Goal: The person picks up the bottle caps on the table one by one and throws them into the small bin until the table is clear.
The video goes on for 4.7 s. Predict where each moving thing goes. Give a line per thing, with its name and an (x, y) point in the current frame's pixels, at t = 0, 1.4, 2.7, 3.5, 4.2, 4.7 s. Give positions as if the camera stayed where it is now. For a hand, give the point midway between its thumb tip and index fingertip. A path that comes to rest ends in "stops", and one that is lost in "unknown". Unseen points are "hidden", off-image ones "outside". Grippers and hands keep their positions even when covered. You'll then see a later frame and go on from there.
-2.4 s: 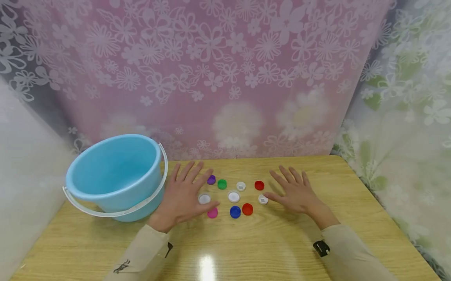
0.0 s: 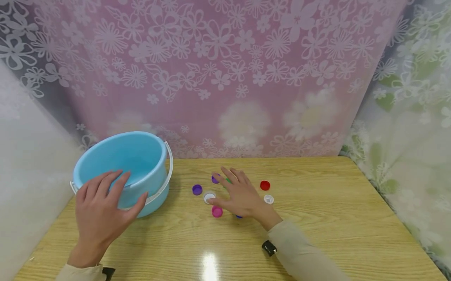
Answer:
right hand: (217, 186) (214, 189) (249, 178) (266, 184) stops

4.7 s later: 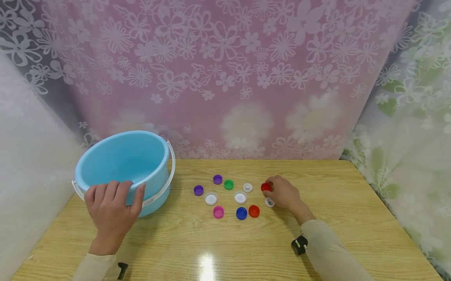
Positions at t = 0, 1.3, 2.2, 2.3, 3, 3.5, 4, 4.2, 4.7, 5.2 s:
red bottle cap: (266, 187) (255, 168) (227, 149) (224, 148) (199, 147) (175, 147) (151, 146) (141, 151) (132, 152) (133, 157)
right hand: (269, 188) (258, 169) (231, 150) (227, 149) (203, 148) (179, 148) (156, 148) (147, 152) (138, 155) (138, 158)

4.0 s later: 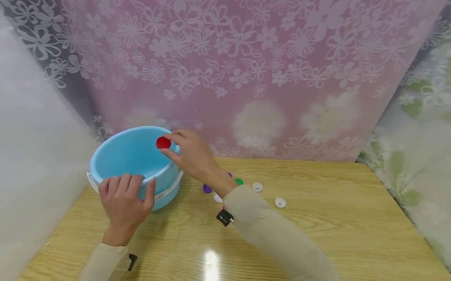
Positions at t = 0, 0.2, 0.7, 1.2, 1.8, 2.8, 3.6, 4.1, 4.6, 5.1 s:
red bottle cap: (163, 143) (154, 147) (145, 148) (146, 153) (148, 157) hidden hidden hidden hidden hidden
right hand: (168, 145) (159, 149) (151, 151) (150, 154) (152, 158) (162, 152) (234, 149) (268, 165) (282, 187) (285, 202)

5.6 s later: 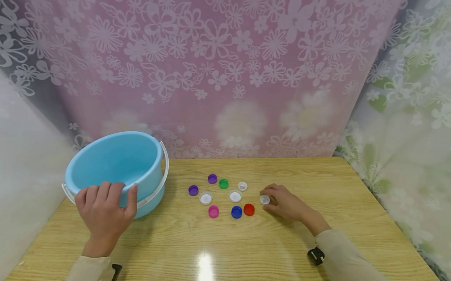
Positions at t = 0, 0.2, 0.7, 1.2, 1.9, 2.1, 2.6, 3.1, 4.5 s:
small white bottle cap: (265, 200) (264, 199) (265, 199) (265, 199) (266, 195) (266, 193) (260, 180) (253, 171) (195, 151)
right hand: (266, 200) (267, 201) (267, 200) (267, 200) (268, 196) (269, 193) (263, 181) (256, 171) (199, 151)

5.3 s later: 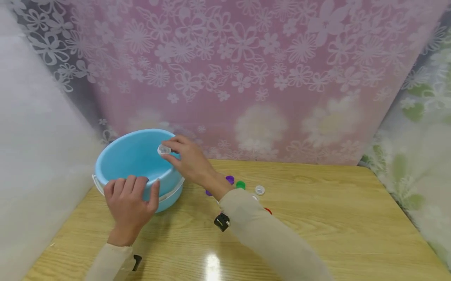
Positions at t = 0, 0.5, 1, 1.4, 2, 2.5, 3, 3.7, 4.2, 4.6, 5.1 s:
small white bottle cap: (164, 150) (159, 154) (159, 155) (159, 170) hidden hidden hidden hidden hidden hidden hidden
right hand: (168, 150) (162, 154) (162, 156) (163, 155) (189, 152) (243, 160) (268, 179) (268, 188) stops

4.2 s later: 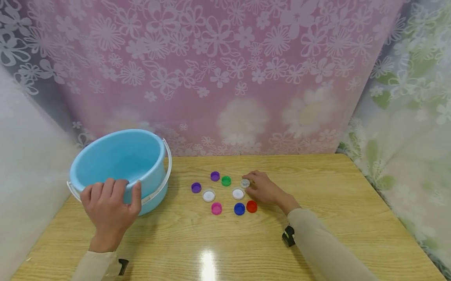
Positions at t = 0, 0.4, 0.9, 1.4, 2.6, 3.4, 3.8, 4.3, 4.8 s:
small white bottle cap: (245, 183) (246, 183) (248, 182) (252, 171) (235, 151) (195, 138) (170, 139) (145, 146) (132, 154)
right hand: (249, 183) (249, 184) (252, 182) (256, 172) (239, 151) (199, 139) (175, 141) (151, 146) (138, 153)

